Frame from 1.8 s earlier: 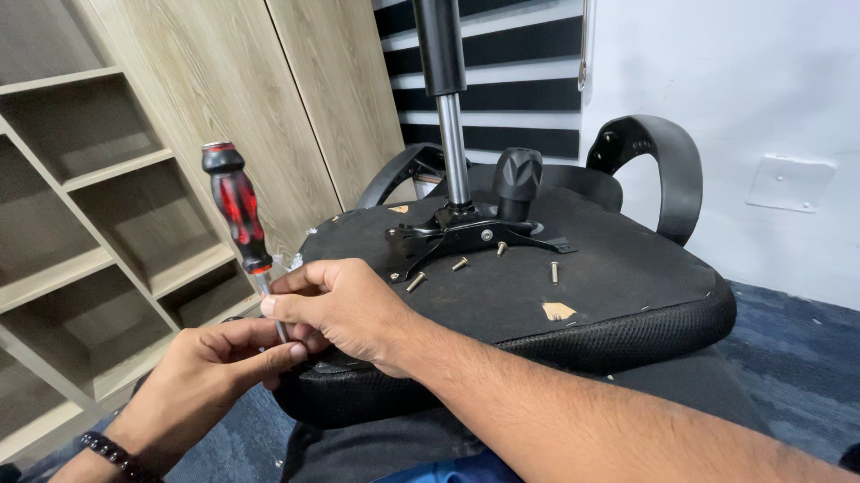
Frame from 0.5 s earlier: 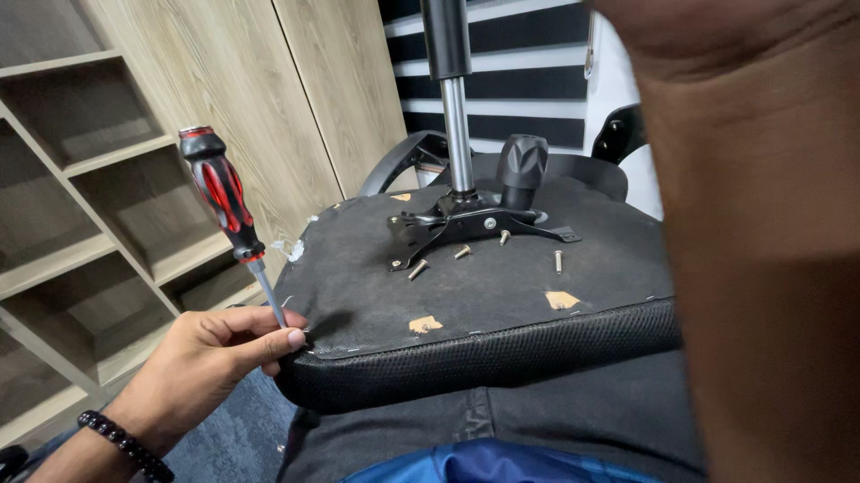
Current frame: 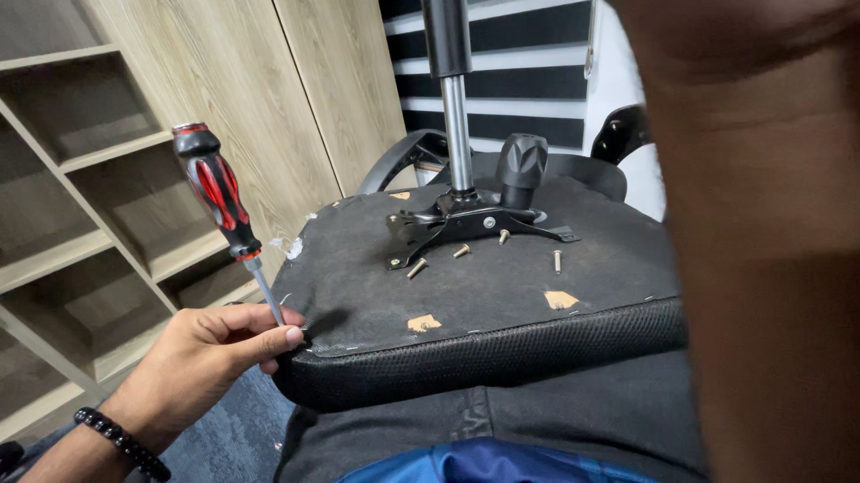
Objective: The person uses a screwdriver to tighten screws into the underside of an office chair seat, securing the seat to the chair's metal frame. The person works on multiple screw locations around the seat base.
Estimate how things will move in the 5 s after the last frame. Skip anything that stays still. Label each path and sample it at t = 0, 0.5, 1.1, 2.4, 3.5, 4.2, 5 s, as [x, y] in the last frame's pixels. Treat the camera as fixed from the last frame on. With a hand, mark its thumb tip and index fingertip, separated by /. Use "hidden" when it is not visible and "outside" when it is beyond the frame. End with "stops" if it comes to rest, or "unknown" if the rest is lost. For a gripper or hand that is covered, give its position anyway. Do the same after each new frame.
red and black screwdriver: [234, 225] [228, 229] [230, 225] [253, 223] [253, 225] [269, 226] [247, 224]

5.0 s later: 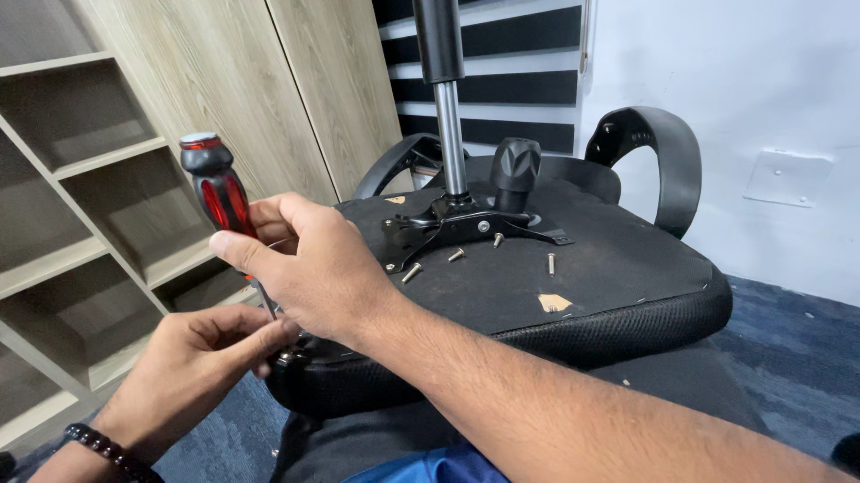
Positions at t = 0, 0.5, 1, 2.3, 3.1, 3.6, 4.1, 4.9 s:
red and black screwdriver: [236, 231] [242, 222] [230, 231] [436, 101] [443, 143] [501, 141] [483, 159] [430, 170]
left hand: [280, 330]/[289, 331] [283, 281]/[302, 307] [291, 270]/[299, 317] [383, 335]/[363, 286] [476, 326]/[481, 291] [487, 296]/[460, 248] [418, 294]/[426, 284] [415, 347]/[438, 330]
right hand: [222, 241]/[239, 223] [229, 236]/[248, 214] [218, 250]/[212, 235] [408, 86]/[421, 78] [416, 136]/[427, 143] [469, 123]/[478, 129] [456, 145]/[464, 150] [405, 160]/[397, 174]

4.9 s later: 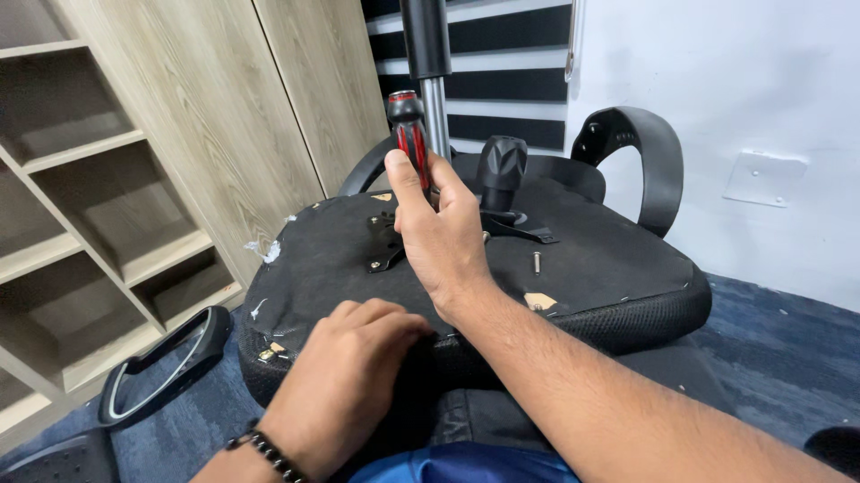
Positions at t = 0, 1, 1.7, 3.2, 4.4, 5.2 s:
red and black screwdriver: [418, 166] [429, 173] [431, 173] [384, 121] [392, 120] [342, 151]
silver screw: hidden [348, 299] [398, 330] [401, 318] [401, 315] [404, 323]
left hand: [403, 347]/[426, 329] [335, 284]/[342, 276] [395, 308]/[391, 302] [402, 330]/[400, 306] [412, 321]/[400, 306] [404, 317]/[402, 309]
right hand: [392, 157]/[384, 171] [405, 163]/[399, 170] [408, 165]/[400, 171] [373, 139]/[346, 138] [385, 139]/[353, 145] [350, 165]/[334, 186]

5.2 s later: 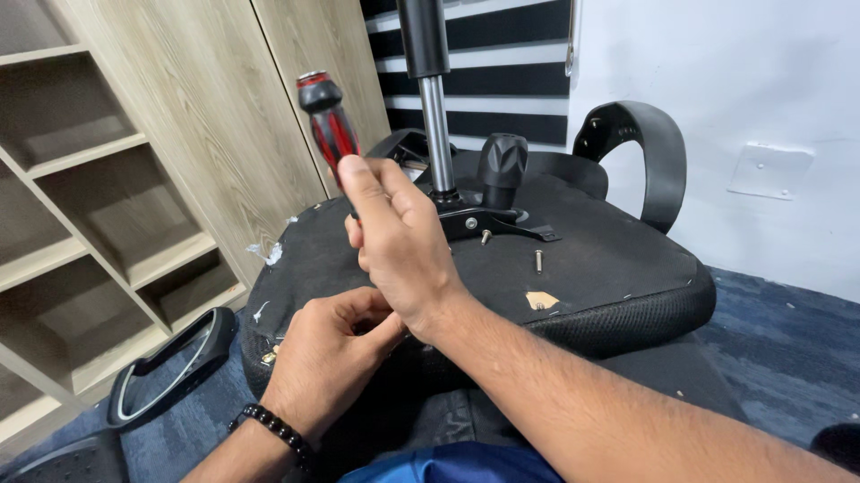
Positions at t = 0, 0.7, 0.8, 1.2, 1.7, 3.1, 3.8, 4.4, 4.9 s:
red and black screwdriver: [341, 150] [378, 171] [369, 176] [399, 179] [367, 186] [394, 184] [370, 187] [376, 189] [423, 191]
right hand: [349, 165]/[334, 186] [369, 203]/[368, 195] [366, 216]/[366, 202] [392, 250]/[375, 254] [380, 266]/[379, 253] [390, 253]/[382, 249] [386, 264]/[375, 252] [384, 270]/[382, 256] [403, 263]/[388, 252]

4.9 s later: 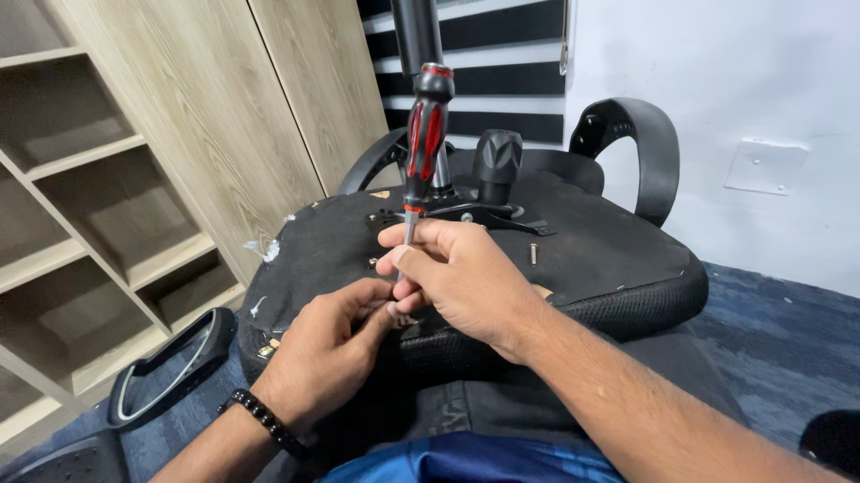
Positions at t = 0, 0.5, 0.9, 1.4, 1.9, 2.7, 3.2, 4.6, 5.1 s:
red and black screwdriver: [418, 180] [410, 179] [408, 176] [371, 197] [395, 172] [411, 186] [396, 179] [376, 185] [374, 181]
left hand: [401, 310]/[408, 301] [413, 313]/[392, 308] [406, 303]/[395, 308] [412, 311]/[394, 313] [410, 303]/[394, 311] [398, 310]/[394, 306] [413, 305]/[393, 303] [411, 314]/[400, 294] [410, 311]/[399, 299]
right hand: [399, 253]/[383, 242] [392, 261]/[385, 260] [398, 255]/[383, 245] [379, 268]/[383, 268] [394, 248]/[379, 238] [394, 245]/[376, 242] [386, 249]/[381, 254] [383, 257]/[389, 257] [390, 250]/[377, 242]

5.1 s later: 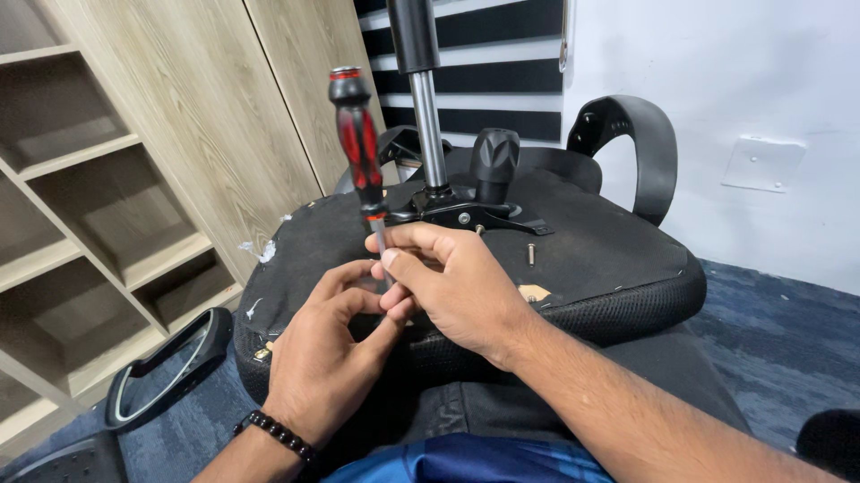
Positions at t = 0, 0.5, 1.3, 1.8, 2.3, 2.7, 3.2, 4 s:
red and black screwdriver: [368, 185] [379, 189] [391, 185] [396, 184] [362, 206] [380, 186] [412, 192] [385, 192]
right hand: [384, 255]/[372, 246] [379, 261]/[384, 253] [393, 259]/[374, 257] [390, 258]/[378, 252] [370, 272]/[378, 271] [380, 259]/[363, 257] [387, 259]/[380, 270] [382, 268]/[382, 271]

